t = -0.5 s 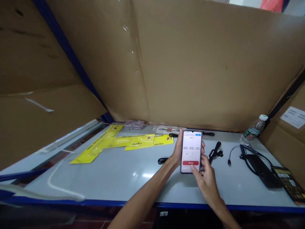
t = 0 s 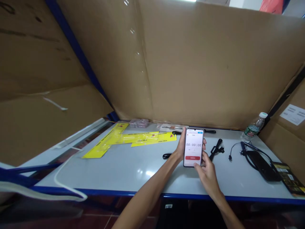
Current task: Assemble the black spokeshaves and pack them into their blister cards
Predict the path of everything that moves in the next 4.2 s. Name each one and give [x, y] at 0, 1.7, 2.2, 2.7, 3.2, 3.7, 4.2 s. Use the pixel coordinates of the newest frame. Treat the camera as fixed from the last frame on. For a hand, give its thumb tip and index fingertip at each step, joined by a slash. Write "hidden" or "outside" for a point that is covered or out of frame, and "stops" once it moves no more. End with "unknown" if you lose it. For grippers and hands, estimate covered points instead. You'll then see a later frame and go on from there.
smartphone: [193, 148] [230, 121] [230, 121] [231, 121] [228, 122] stops
right hand: [194, 161]/[195, 150] [225, 128]/[230, 127] [225, 127]/[234, 121] [222, 125]/[222, 118] [218, 137]/[213, 136] [216, 141]/[213, 139] [217, 137]/[215, 136]

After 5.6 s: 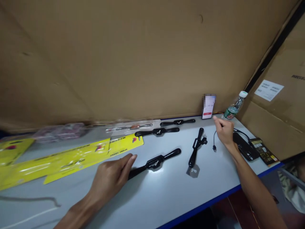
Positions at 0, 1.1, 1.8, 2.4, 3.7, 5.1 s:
black spokeshave with wing screw: [155, 163] [154, 137] [155, 139] stops
black spokeshave body: [196, 146] [196, 146] [196, 146] [196, 146] [173, 158] [173, 161]
slotted steel blade: [193, 170] [193, 170] [193, 170] [193, 170] [193, 170] [176, 169]
left hand: [134, 156]/[129, 168] [142, 144]/[145, 143] [135, 147]/[144, 139] [138, 147]/[145, 145] [164, 172]/[165, 167] [159, 166]/[164, 165]
right hand: [215, 116]/[221, 128] [205, 123]/[206, 126] [206, 127]/[205, 129] [208, 138]/[205, 138] [189, 152]/[187, 149] [178, 167]/[186, 167]

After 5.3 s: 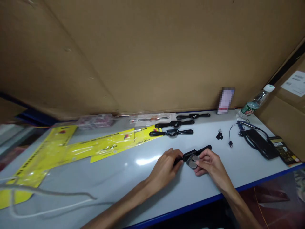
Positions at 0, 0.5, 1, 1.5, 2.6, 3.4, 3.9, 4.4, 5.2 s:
slotted steel blade: [193, 162] [191, 161] [191, 164] [197, 172] [201, 164] [197, 162] [196, 160] [189, 168] [204, 174]
left hand: [180, 160]/[183, 160] [180, 160]/[184, 158] [179, 161]/[184, 157] [180, 160]/[184, 157] [179, 160]/[182, 160] [180, 160]/[183, 159] [179, 157]/[181, 155] [180, 169]/[186, 169] [176, 156]/[181, 152]
right hand: [194, 160]/[201, 160] [197, 168]/[197, 165] [195, 170]/[193, 158] [206, 173]/[202, 180] [203, 167]/[208, 170] [203, 161]/[204, 166] [204, 164]/[200, 165] [195, 168]/[190, 167] [216, 175]/[208, 181]

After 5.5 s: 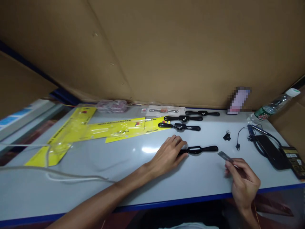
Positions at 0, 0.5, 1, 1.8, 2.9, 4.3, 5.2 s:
slotted steel blade: [225, 157] [218, 158] [219, 159] [221, 153] [207, 162] [194, 153] [196, 154]
left hand: [187, 152]/[187, 147] [170, 128]/[175, 122] [171, 131]/[173, 131] [173, 133]/[174, 133] [179, 139]/[180, 137] [183, 155]/[195, 153] [183, 154]/[195, 157]
right hand: [226, 162]/[229, 165] [220, 164]/[223, 165] [221, 165]/[223, 167] [222, 157]/[225, 165] [216, 164]/[213, 167] [201, 157]/[196, 159] [221, 144]/[216, 144]

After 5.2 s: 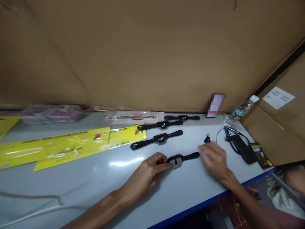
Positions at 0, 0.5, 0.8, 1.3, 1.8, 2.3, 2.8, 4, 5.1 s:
slotted steel blade: [176, 163] [176, 163] [177, 163] [174, 164] [174, 163] hidden hidden [171, 156] [171, 154]
black cap plate: [207, 140] [208, 140] [214, 147] [179, 161] [178, 164] [175, 161] stops
right hand: [202, 149]/[197, 150] [206, 142]/[209, 140] [214, 145]/[215, 149] [184, 163]/[181, 166] [183, 167]/[179, 167] [181, 167]/[176, 166] [180, 164]/[177, 154] [176, 168]/[175, 157] [178, 164]/[174, 159]

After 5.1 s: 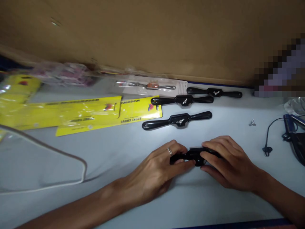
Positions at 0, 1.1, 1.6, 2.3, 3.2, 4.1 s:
small silver wing screw: [253, 123] [253, 123] [253, 123] [253, 123] [204, 159] [199, 157]
left hand: [181, 162]/[197, 163] [180, 162]/[196, 164] [181, 161]/[197, 163] [174, 159]/[199, 164] [175, 161]/[199, 162] [176, 161]/[199, 162]
right hand: [203, 164]/[199, 155] [203, 165]/[200, 151] [204, 166]/[200, 150] [265, 127]/[255, 119] [207, 163]/[200, 163] [205, 159]/[201, 162]

